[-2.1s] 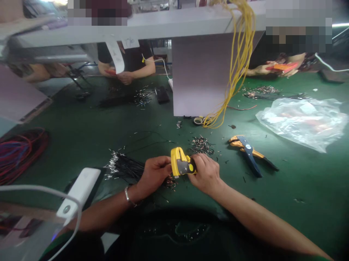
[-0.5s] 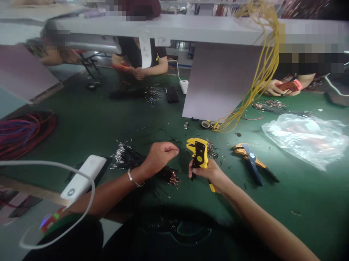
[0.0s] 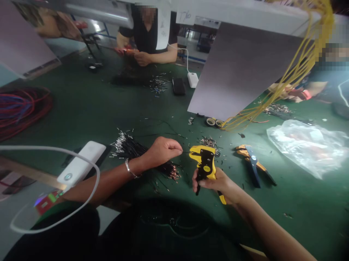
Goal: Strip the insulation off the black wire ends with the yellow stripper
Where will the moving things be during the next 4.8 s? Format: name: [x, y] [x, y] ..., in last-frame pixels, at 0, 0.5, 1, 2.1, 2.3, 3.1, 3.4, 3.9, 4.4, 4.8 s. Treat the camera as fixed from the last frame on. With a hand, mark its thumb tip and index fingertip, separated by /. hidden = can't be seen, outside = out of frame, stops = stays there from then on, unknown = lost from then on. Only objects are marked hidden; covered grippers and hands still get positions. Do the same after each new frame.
yellow wire stripper: [207, 168] [206, 170] [206, 170] [206, 172] [205, 172] [206, 170] [213, 165] [206, 163] [209, 149] [211, 149]
short black wire: [183, 151] [183, 152] [183, 152] [182, 153] [182, 153] [180, 150] [181, 149] [181, 149] [186, 158] [185, 157]
left hand: [180, 151]/[182, 155] [181, 153]/[182, 156] [181, 153]/[183, 157] [181, 153]/[181, 156] [181, 153]/[181, 156] [179, 150]/[179, 154] [178, 149]/[179, 153] [177, 148]/[179, 153] [182, 157]/[181, 163] [182, 155]/[182, 161]
right hand: [199, 183]/[195, 177] [197, 184]/[196, 181] [197, 184]/[197, 183] [194, 184]/[200, 186] [194, 183]/[199, 184] [198, 182]/[197, 179] [203, 179]/[200, 172] [197, 176]/[195, 170] [193, 159]/[195, 154] [195, 159]/[198, 155]

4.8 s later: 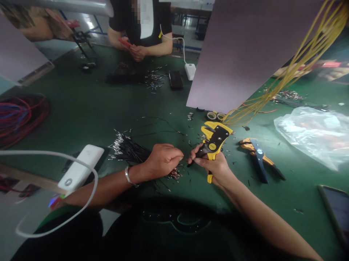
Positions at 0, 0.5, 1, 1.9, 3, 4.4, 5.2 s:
yellow wire stripper: [212, 146] [212, 148] [215, 147] [208, 167] [206, 169] [207, 171] [204, 173]
short black wire: [184, 156] [185, 156] [186, 156] [180, 148] [181, 151] stops
left hand: [181, 154]/[181, 161] [181, 156]/[182, 163] [182, 157]/[184, 160] [177, 149]/[178, 150] [180, 152]/[181, 153] stops
right hand: [194, 159]/[198, 153] [193, 159]/[197, 154] [195, 159]/[199, 153] [201, 185]/[197, 177] [196, 185]/[196, 180] [195, 185]/[200, 186] [192, 184]/[198, 184]

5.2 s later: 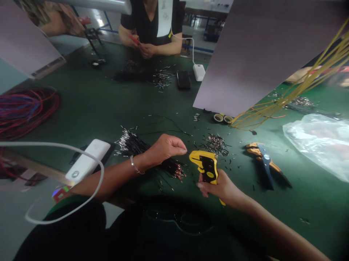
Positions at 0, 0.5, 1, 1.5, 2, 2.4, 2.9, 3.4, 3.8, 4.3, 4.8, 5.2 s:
yellow wire stripper: [209, 174] [210, 173] [219, 164] [206, 160] [209, 156] [210, 154] [201, 157] stops
short black wire: [187, 151] [188, 151] [186, 148] [186, 143] [191, 147] [199, 151] [192, 155] stops
left hand: [188, 152]/[186, 153] [186, 152]/[186, 153] [184, 149]/[184, 151] [184, 144]/[186, 146] [188, 149]/[191, 152] [197, 154]/[200, 156] [200, 158]/[201, 163] [200, 157]/[197, 164] [199, 156]/[197, 164] [200, 156]/[195, 164] stops
right hand: [197, 184]/[202, 185] [196, 182]/[202, 184] [206, 176]/[205, 168] [196, 173]/[195, 166] [196, 169]/[196, 163] [199, 164]/[199, 160] [206, 165]/[205, 153] [207, 165]/[206, 154] [207, 164]/[205, 155] [207, 164]/[206, 158] [208, 164]/[207, 161] [208, 164]/[207, 163]

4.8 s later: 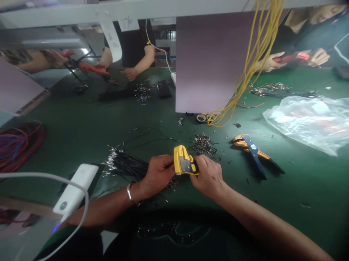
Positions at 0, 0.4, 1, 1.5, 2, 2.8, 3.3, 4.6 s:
yellow wire stripper: [187, 163] [187, 163] [190, 159] [199, 152] [205, 173] [205, 177] stops
short black wire: [174, 163] [174, 163] [178, 159] [177, 152] [178, 158] [179, 162] stops
left hand: [182, 163]/[179, 172] [181, 164]/[178, 173] [181, 160]/[184, 163] [176, 154]/[178, 154] [176, 160]/[177, 159] [179, 163]/[180, 164] stops
right hand: [195, 168]/[193, 166] [195, 168]/[194, 168] [195, 165]/[194, 165] [193, 164]/[193, 160] [201, 193]/[195, 186] [198, 195]/[195, 190] [197, 196]/[195, 191] [196, 196]/[199, 193]

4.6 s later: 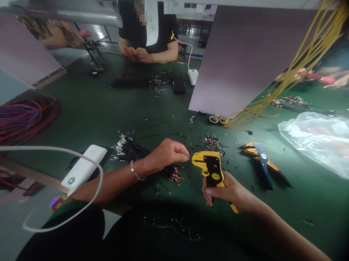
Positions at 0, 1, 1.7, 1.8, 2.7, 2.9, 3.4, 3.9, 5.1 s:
yellow wire stripper: [215, 176] [212, 173] [221, 158] [219, 154] [208, 151] [203, 149] [194, 151] [202, 146] [212, 172]
left hand: [190, 159]/[190, 160] [189, 157]/[189, 159] [188, 155]/[186, 158] [188, 156]/[187, 159] [189, 162]/[190, 168] [188, 162]/[187, 170] [189, 161]/[187, 170] [190, 161]/[192, 165] [188, 155]/[186, 155]
right hand: [204, 192]/[206, 190] [201, 186]/[207, 186] [206, 175]/[205, 165] [203, 170]/[203, 161] [196, 163]/[196, 158] [196, 163]/[194, 157] [197, 164]/[193, 156] [199, 159]/[197, 154] [205, 193]/[200, 185]

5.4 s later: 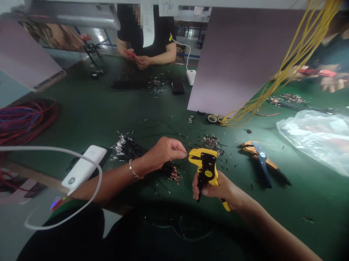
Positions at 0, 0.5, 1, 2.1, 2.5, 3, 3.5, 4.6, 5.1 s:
right hand: [202, 194]/[196, 186] [202, 192]/[197, 186] [201, 192]/[197, 185] [200, 193]/[197, 187] [199, 192]/[198, 187] [198, 191]/[198, 187] [197, 189]/[201, 190] [200, 180]/[200, 177] [199, 183]/[197, 176]

